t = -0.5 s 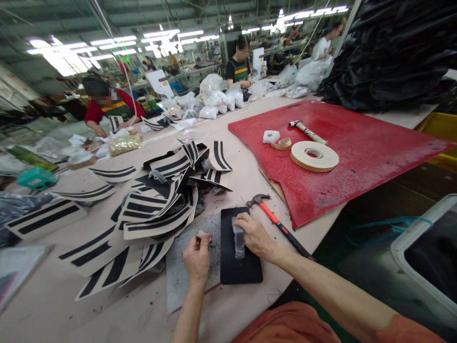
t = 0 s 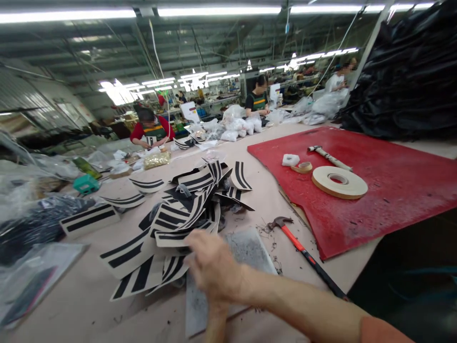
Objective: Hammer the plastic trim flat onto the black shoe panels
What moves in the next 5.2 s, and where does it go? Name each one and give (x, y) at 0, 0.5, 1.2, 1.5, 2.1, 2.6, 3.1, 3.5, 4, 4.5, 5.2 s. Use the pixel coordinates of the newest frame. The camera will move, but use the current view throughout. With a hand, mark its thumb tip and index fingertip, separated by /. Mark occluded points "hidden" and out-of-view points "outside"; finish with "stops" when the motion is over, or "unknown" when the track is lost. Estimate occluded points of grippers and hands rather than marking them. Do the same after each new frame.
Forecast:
claw hammer with orange and black handle: (303, 252) (303, 252) (303, 252) (303, 252) (303, 252) (303, 252) (303, 252) (302, 253) (289, 204) (294, 241) (300, 249)
small white-wrapped punch tool: (223, 255) (220, 258) (225, 250) (226, 238) (238, 233) (238, 232) (243, 234) (245, 235) (246, 234) (247, 235) (226, 232)
black panel with plastic trim: (234, 198) (244, 198) (258, 262) (257, 261) (259, 275) (260, 275) (262, 275) (262, 275) (262, 275) (262, 275) (258, 281)
right hand: (187, 269)/(175, 254) (251, 204)/(251, 206) (270, 317)/(270, 336) (253, 254)/(255, 234) (251, 267)/(254, 259) (251, 267)/(253, 258) (278, 251)/(281, 240) (293, 242)/(294, 253) (286, 214)/(291, 220) (292, 243)/(298, 254) (258, 263)/(255, 260)

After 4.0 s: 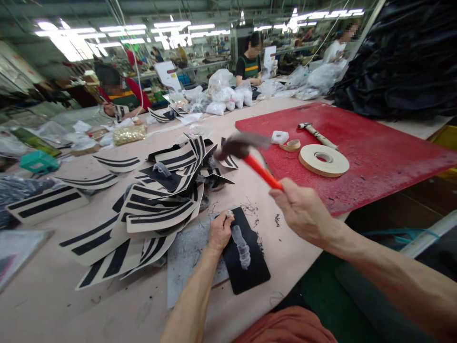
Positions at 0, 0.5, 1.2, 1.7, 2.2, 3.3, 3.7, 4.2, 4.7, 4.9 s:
claw hammer with orange and black handle: (275, 185) (276, 220) (281, 226) (281, 226) (281, 226) (281, 225) (276, 207) (307, 168) (282, 222) (283, 223)
small white-wrapped punch tool: (229, 214) (230, 215) (208, 214) (214, 217) (221, 214) (227, 218) (229, 218) stops
left hand: (232, 218)/(235, 217) (232, 219)/(235, 217) (212, 209)/(214, 211) (221, 217)/(222, 218) (225, 215)/(225, 214) (232, 220)/(233, 218) (234, 222)/(236, 220) stops
right hand: (271, 196)/(275, 202) (274, 221)/(279, 231) (240, 241)/(237, 239) (238, 243)/(243, 218) (231, 248)/(237, 230) (279, 233)/(281, 226) (275, 215)/(277, 225) (287, 203)/(286, 211) (280, 227)/(283, 226) (250, 244)/(241, 234)

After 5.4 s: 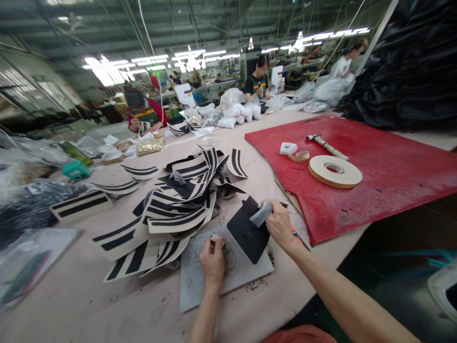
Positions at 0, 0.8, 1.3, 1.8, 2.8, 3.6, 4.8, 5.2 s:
claw hammer with orange and black handle: (294, 232) (294, 232) (294, 232) (294, 232) (294, 232) (287, 215) (294, 234) (294, 234)
small white-wrapped punch tool: (216, 239) (217, 238) (214, 240) (213, 239) (236, 222) (241, 223) (241, 224) (215, 220)
black panel with plastic trim: (230, 190) (223, 186) (250, 248) (249, 252) (254, 261) (257, 262) (257, 263) (253, 263)
left hand: (221, 237)/(223, 241) (222, 237)/(223, 240) (219, 239)/(220, 239) (218, 238)/(219, 238) (239, 223)/(241, 222) (244, 226)/(246, 225) (245, 227)/(246, 226) (219, 217)/(220, 218)
right hand: (264, 207)/(259, 207) (229, 185)/(230, 187) (271, 277)/(271, 283) (243, 242)/(242, 235) (247, 250)/(249, 249) (284, 224)/(288, 234) (266, 253)/(251, 242) (258, 246)/(254, 243)

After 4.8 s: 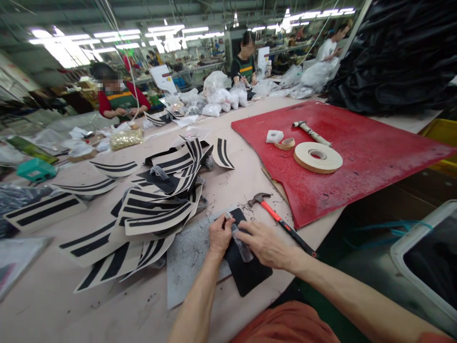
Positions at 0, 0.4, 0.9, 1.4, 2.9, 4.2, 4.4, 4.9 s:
claw hammer with orange and black handle: (280, 221) (280, 221) (280, 221) (280, 221) (268, 210) (273, 212) (276, 218) (277, 218)
small white-wrapped punch tool: (228, 216) (200, 215) (212, 219) (220, 214) (230, 214) (230, 214) (230, 215) (198, 229)
black panel with plastic trim: (244, 252) (240, 254) (244, 252) (245, 250) (248, 251) (248, 251) (248, 251) (233, 217)
left hand: (232, 219)/(233, 218) (203, 212)/(205, 212) (218, 219)/(219, 219) (224, 213)/(225, 212) (233, 218)/(236, 215) (233, 218)/(236, 217) (233, 218)/(236, 217) (207, 227)/(208, 230)
right hand: (252, 243)/(238, 234) (244, 236)/(241, 234) (238, 232)/(238, 227) (233, 235)/(239, 237) (264, 218)/(269, 224) (270, 215)/(274, 221) (260, 230)/(253, 215) (248, 198)/(241, 199)

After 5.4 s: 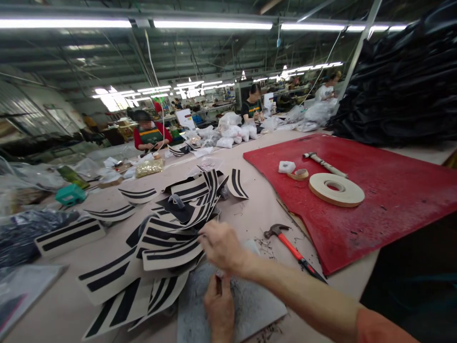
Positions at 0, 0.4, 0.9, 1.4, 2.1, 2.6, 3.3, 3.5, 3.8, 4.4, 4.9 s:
claw hammer with orange and black handle: (300, 258) (300, 258) (300, 258) (300, 258) (300, 258) (300, 258) (300, 258) (304, 262) (302, 259) (308, 229) (303, 259)
small white-wrapped punch tool: (219, 271) (222, 273) (221, 272) (220, 272) (238, 253) (242, 250) (246, 251) (247, 252) stops
black panel with plastic trim and striped back: (237, 185) (236, 182) (254, 238) (257, 285) (267, 302) (267, 301) (270, 304) stops
right hand: (201, 242)/(199, 239) (232, 204)/(233, 199) (271, 243)/(265, 238) (268, 290)/(269, 264) (256, 288)/(258, 275) (256, 287)/(258, 275) (280, 271)/(279, 258) (304, 272)/(303, 266) (296, 255)/(299, 268) (306, 250)/(311, 258) (300, 265)/(300, 259)

